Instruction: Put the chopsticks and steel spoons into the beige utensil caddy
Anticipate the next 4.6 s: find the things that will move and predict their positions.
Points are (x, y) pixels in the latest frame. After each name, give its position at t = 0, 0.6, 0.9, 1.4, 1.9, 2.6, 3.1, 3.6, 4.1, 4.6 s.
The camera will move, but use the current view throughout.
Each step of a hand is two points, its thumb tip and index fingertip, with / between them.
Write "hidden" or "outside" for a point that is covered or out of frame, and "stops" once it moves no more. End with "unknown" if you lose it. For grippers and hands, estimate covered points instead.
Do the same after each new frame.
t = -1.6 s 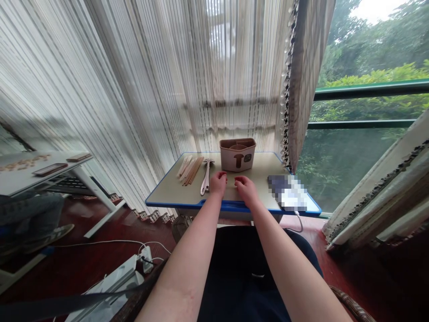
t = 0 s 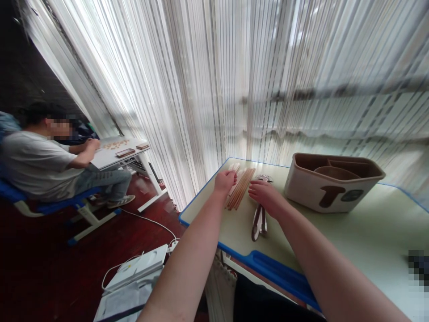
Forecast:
brown wooden chopstick: hidden hidden hidden hidden (241, 190) (242, 189) (251, 174) (262, 175) (268, 169) (306, 128)
left hand: (237, 170)/(238, 176) (242, 169)/(243, 178) (239, 169)/(240, 179) (237, 170)/(239, 179) (242, 188)/(240, 182) (240, 192)/(240, 188) unknown
right hand: (249, 185)/(248, 181) (248, 185)/(247, 182) (248, 185)/(246, 179) (243, 188)/(241, 182) (247, 185)/(244, 181) (251, 176)/(245, 180) (254, 174)/(251, 176) (263, 171)/(261, 170) (269, 165)/(268, 163) (318, 117)/(310, 114)

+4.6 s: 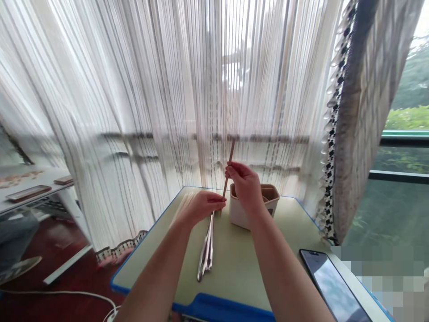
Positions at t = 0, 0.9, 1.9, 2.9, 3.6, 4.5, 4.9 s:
brown wooden chopstick: (228, 172) (274, 155) (259, 160) (261, 168) (257, 178) stops
left hand: (226, 205)/(226, 202) (265, 178)/(266, 176) (258, 177)/(260, 176) (259, 181)/(261, 180) (257, 182)/(258, 181) (255, 184)/(256, 183) (250, 175)/(249, 174)
right hand: (230, 168)/(227, 164) (279, 152)/(277, 148) (264, 158)/(263, 155) (264, 157)/(261, 156) (258, 161)/(257, 160) stops

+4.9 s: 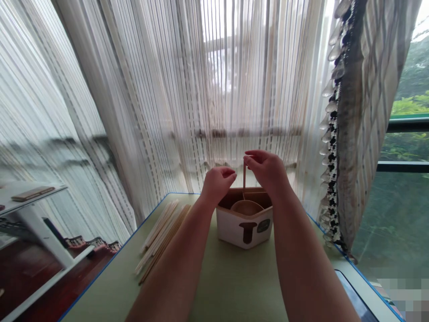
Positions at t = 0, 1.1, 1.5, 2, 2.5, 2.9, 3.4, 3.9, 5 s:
brown wooden chopstick: hidden hidden (164, 248) (164, 265) (170, 270) (163, 254) (178, 219) (181, 214) (185, 203)
left hand: (236, 175)/(236, 174) (161, 214)/(164, 216) (163, 215)/(165, 218) (158, 214)/(160, 218) (159, 215)/(161, 219) (159, 215)/(161, 219) (160, 218)/(162, 221) (173, 225)/(175, 227) (181, 230)/(184, 224)
right hand: (245, 156)/(245, 152) (169, 246)/(163, 250) (168, 253)/(160, 255) (170, 254)/(163, 257) (171, 253)/(168, 255) (169, 247)/(164, 248) (179, 226)/(171, 225) (186, 218)/(179, 217) (182, 186)/(187, 183)

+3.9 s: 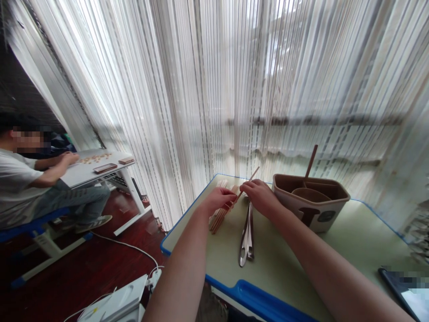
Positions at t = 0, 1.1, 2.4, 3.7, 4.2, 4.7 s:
brown wooden chopstick: (243, 190) (255, 179) (374, 133) (332, 143) (321, 146) (316, 151)
left hand: (239, 196)/(237, 199) (252, 199)/(250, 197) (351, 163)/(345, 163) (322, 163)/(324, 163) (315, 161)/(317, 161) (312, 162)/(314, 160)
right hand: (247, 193)/(239, 191) (259, 164)/(259, 162) (399, 123)/(391, 117) (350, 134)/(340, 136) (332, 135)/(326, 134) (324, 139)/(318, 140)

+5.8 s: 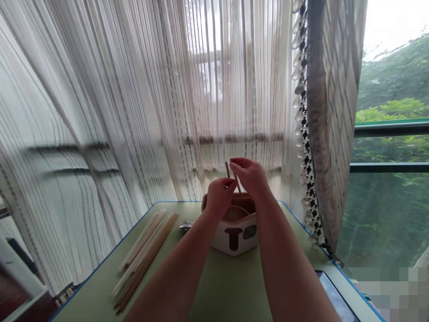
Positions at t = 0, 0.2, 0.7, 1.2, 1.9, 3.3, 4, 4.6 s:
brown wooden chopstick: hidden hidden hidden hidden hidden hidden (163, 224) (172, 195)
left hand: (236, 181)/(237, 182) (237, 183)/(238, 185) (228, 180)/(228, 177) (231, 181)/(232, 178) (146, 220)/(149, 218) unknown
right hand: (232, 164)/(230, 162) (235, 164)/(232, 161) (234, 165)/(230, 162) (232, 165)/(230, 160) (151, 214)/(151, 209) (163, 232)/(164, 226) (164, 219)/(165, 220) (166, 192)/(168, 191)

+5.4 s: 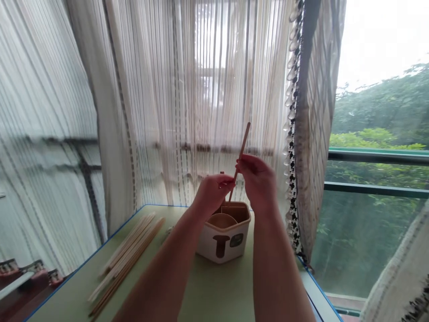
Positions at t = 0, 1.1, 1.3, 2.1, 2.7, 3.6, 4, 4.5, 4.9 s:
brown wooden chopstick: (239, 162) (230, 172) (230, 172) (230, 177) (230, 183) (229, 186) (226, 191) stops
left hand: (234, 185)/(236, 182) (228, 191)/(228, 191) (229, 191)/(229, 190) (229, 187)/(230, 185) (231, 188)/(231, 185) (220, 182)/(218, 187) (224, 184)/(223, 184) stops
right hand: (240, 162)/(238, 158) (230, 172)/(229, 168) (231, 173)/(230, 170) (232, 170)/(230, 168) (231, 169)/(230, 166) (231, 173)/(227, 165) (225, 180)/(223, 173) (222, 181)/(221, 179) (222, 181)/(222, 177)

